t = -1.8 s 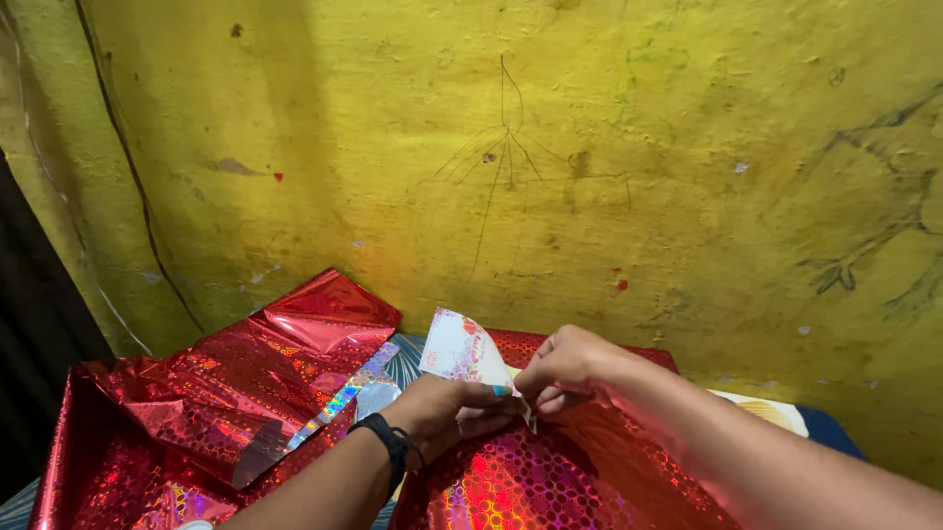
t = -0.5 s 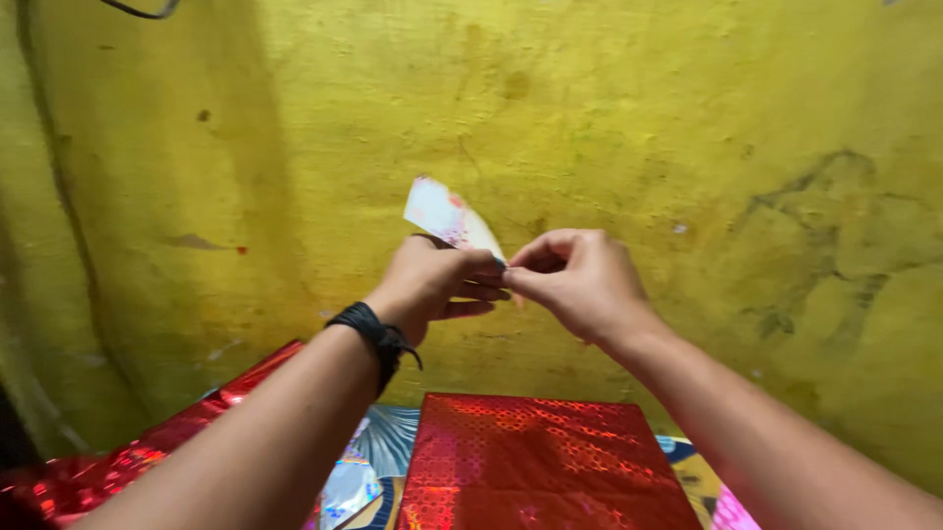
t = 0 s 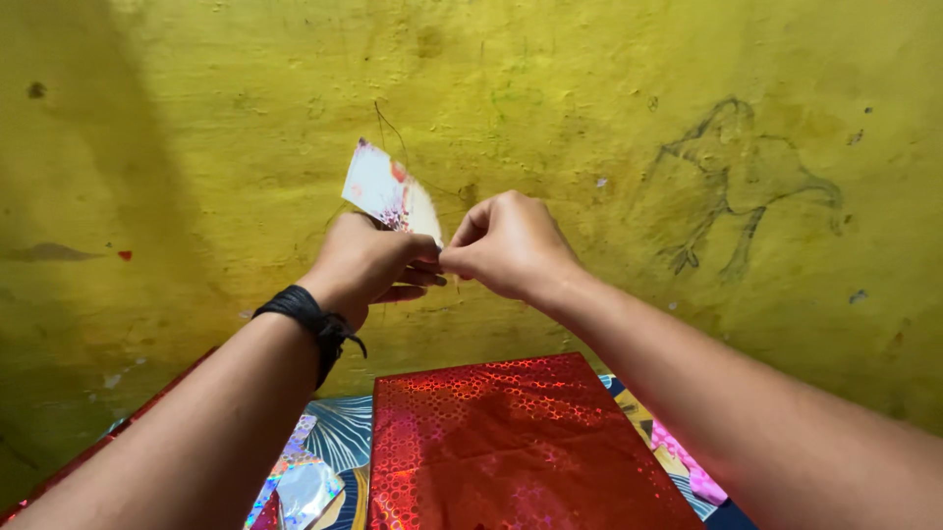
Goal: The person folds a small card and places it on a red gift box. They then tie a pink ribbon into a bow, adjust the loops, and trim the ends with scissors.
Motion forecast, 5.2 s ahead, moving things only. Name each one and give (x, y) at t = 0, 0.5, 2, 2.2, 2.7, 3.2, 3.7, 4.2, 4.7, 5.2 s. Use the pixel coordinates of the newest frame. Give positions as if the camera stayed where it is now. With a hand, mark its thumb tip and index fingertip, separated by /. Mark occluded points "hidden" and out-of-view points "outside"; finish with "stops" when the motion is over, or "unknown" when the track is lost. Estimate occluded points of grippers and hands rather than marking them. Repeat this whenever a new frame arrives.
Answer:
floral label sticker sheet: (390, 191) (388, 195) (425, 249) (407, 255) (384, 277) (358, 300) (289, 373) (270, 423) (249, 479) outside
small gift label card: hidden hidden (467, 287) (465, 284) (463, 298) (461, 301) (442, 318) (434, 325) (453, 336) (433, 372)
left hand: (430, 247)/(431, 251) (427, 250)/(427, 252) (406, 258)/(413, 255) (383, 270)/(389, 266) (348, 279)/(359, 284) (311, 286)/(324, 288) (240, 351)/(239, 360) (440, 351)/(407, 329) (415, 357)/(411, 346) (392, 391)/(388, 388)
right hand: (452, 259)/(460, 261) (442, 265)/(454, 267) (478, 265)/(480, 272) (482, 269)/(480, 277) (484, 281)/(484, 285) (497, 288)/(502, 290) (466, 298)/(472, 304) (445, 312)/(448, 317) (478, 319)/(479, 319) (463, 361)/(465, 349)

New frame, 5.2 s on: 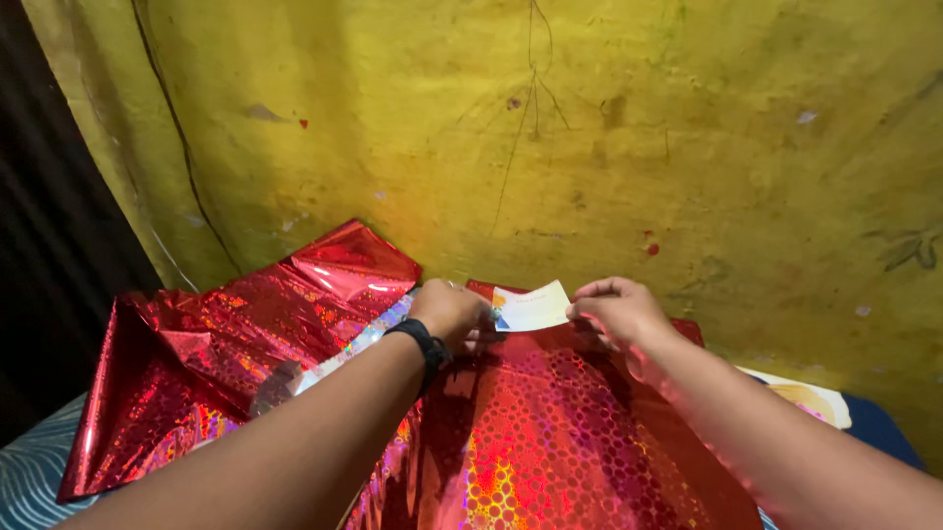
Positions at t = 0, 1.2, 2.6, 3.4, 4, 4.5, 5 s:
small gift label card: (530, 308) (523, 328) (521, 339) (530, 348) stops
pink pull-bow ribbon: (795, 491) (795, 491) (795, 491) (812, 505) (746, 343) (633, 237) (404, 228)
left hand: (491, 313)/(487, 309) (488, 331)/(468, 323) (503, 362)/(477, 325) (728, 369)/(706, 364) (646, 315)/(623, 303) (554, 224)/(533, 215) (438, 239)/(432, 244)
right hand: (571, 310)/(578, 299) (561, 332)/(563, 327) (541, 365)/(563, 326) (738, 456)/(747, 460) (715, 313)/(700, 293) (610, 213)/(599, 188) (516, 143)/(522, 135)

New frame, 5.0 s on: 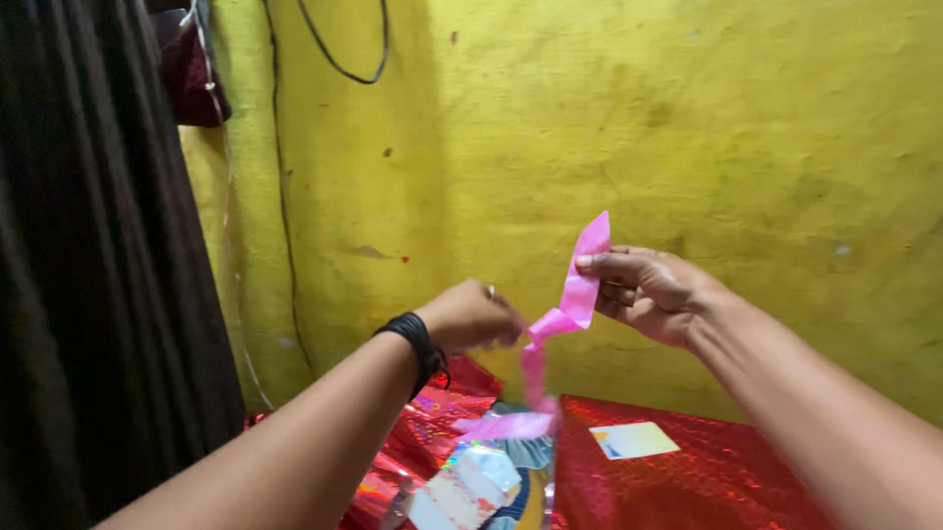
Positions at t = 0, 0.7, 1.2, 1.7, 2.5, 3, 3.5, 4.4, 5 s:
pink pull-bow ribbon: (551, 325) (301, 344) (353, 301) (411, 302) (437, 326) (441, 309) (444, 347) (475, 349) (470, 324)
left hand: (525, 337)/(515, 342) (415, 254)/(417, 261) (425, 248)/(420, 250) (410, 230)/(403, 237) (429, 258)/(429, 258) (327, 273)/(335, 270) (344, 319)/(342, 327) (497, 298)/(493, 308) (479, 282)/(489, 302)
right hand: (586, 263)/(587, 257) (428, 257)/(419, 278) (426, 279)/(430, 281) (457, 337)/(454, 321) (457, 303)/(459, 305) (517, 328)/(517, 342) (539, 302)/(532, 312) (526, 299)/(516, 310) (522, 282)/(529, 298)

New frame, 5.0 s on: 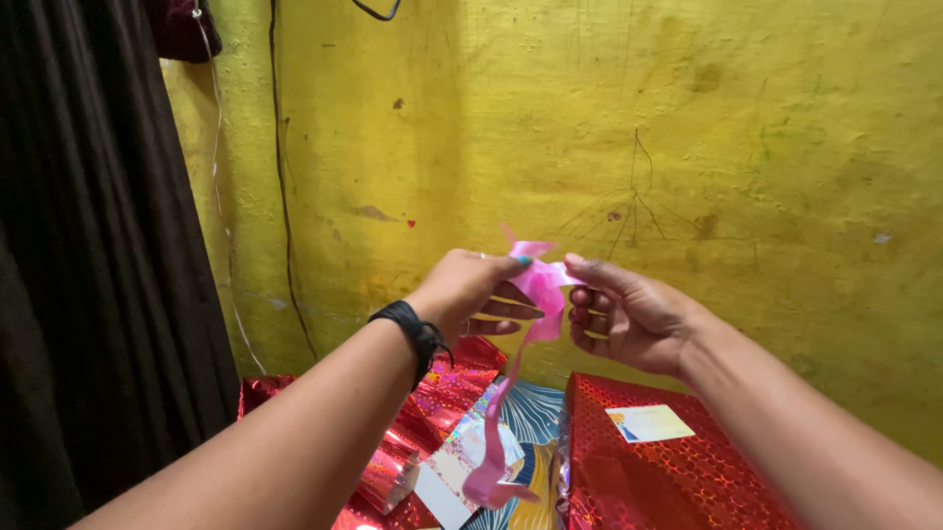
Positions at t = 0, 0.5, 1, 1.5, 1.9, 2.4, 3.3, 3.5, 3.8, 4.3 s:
pink pull-bow ribbon: (542, 312) (539, 326) (520, 321) (521, 318) (514, 337) (523, 290) (495, 262) (508, 270) (512, 284) (518, 281)
left hand: (523, 259)/(531, 282) (486, 255)/(504, 271) (509, 245)/(513, 263) (516, 235)/(519, 260) (509, 290)/(519, 303) (511, 285)/(518, 283) (479, 264)/(502, 262) (490, 253)/(511, 273) (490, 260)/(500, 273) (491, 266)/(502, 272)
right hand: (572, 262)/(577, 279) (574, 276)/(571, 282) (565, 265)/(570, 260) (542, 285)/(551, 304) (547, 279)/(540, 288) (529, 297)/(523, 299) (538, 287)/(535, 307) (534, 285)/(527, 296) (530, 290)/(525, 297) (529, 286)/(519, 288)

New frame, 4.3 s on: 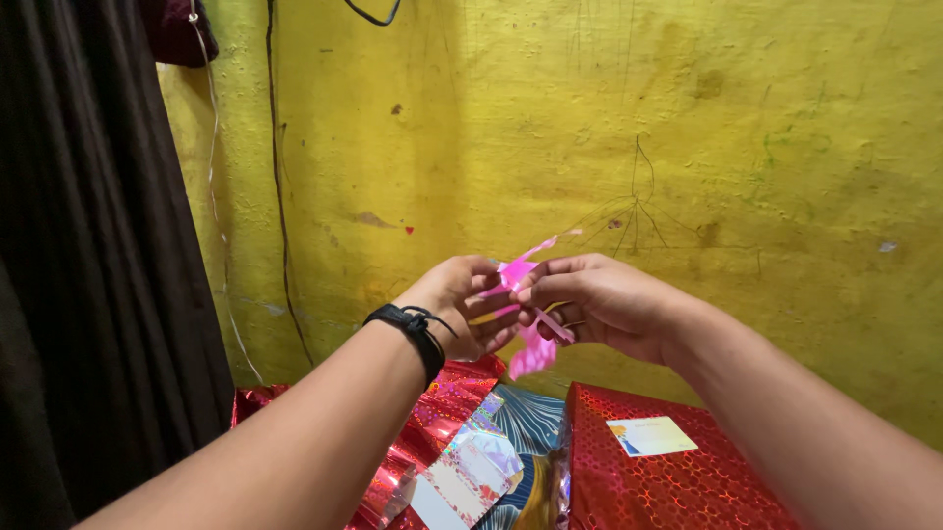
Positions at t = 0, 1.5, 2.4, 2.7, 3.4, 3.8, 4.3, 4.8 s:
pink pull-bow ribbon: (519, 287) (501, 321) (511, 301) (505, 295) (488, 278) (491, 256) (525, 240) (522, 271)
left hand: (491, 271)/(502, 277) (486, 297)/(513, 310) (504, 262)/(500, 276) (494, 259)/(482, 278) (466, 251)/(469, 259) (469, 242)/(462, 252) (461, 235)/(476, 241) (475, 271)/(458, 280)
right hand: (530, 293)/(520, 295) (525, 298)/(518, 306) (521, 295)/(525, 303) (524, 294)/(520, 310) (529, 302)/(529, 314) (519, 307)/(516, 326) (606, 257)/(599, 266) (603, 252)/(595, 249)

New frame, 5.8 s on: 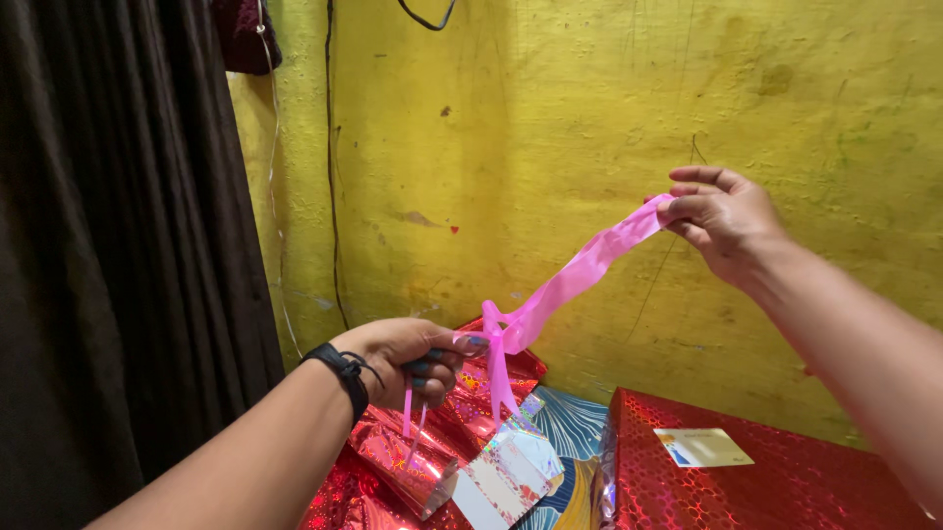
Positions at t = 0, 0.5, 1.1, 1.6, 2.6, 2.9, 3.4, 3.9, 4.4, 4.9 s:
pink pull-bow ribbon: (553, 294) (565, 293) (551, 300) (502, 331) (515, 283) (520, 289) (531, 276) (564, 301) (600, 329) (532, 304)
left hand: (475, 340)/(462, 346) (482, 342)/(467, 348) (475, 324)/(468, 331) (484, 306)/(480, 323) (459, 226)/(461, 245) (462, 227)/(461, 237) (454, 164)/(466, 210) (444, 187)/(463, 202) (618, 316)/(605, 265) (534, 208)/(532, 219)
right hand: (669, 204)/(677, 177) (684, 203)/(690, 174) (666, 238)/(666, 221) (554, 295)/(555, 349) (537, 300)/(524, 321) (548, 313)/(534, 337) (559, 293)/(549, 313) (586, 315)/(581, 331) (570, 297)/(569, 326) (553, 318)/(560, 340)

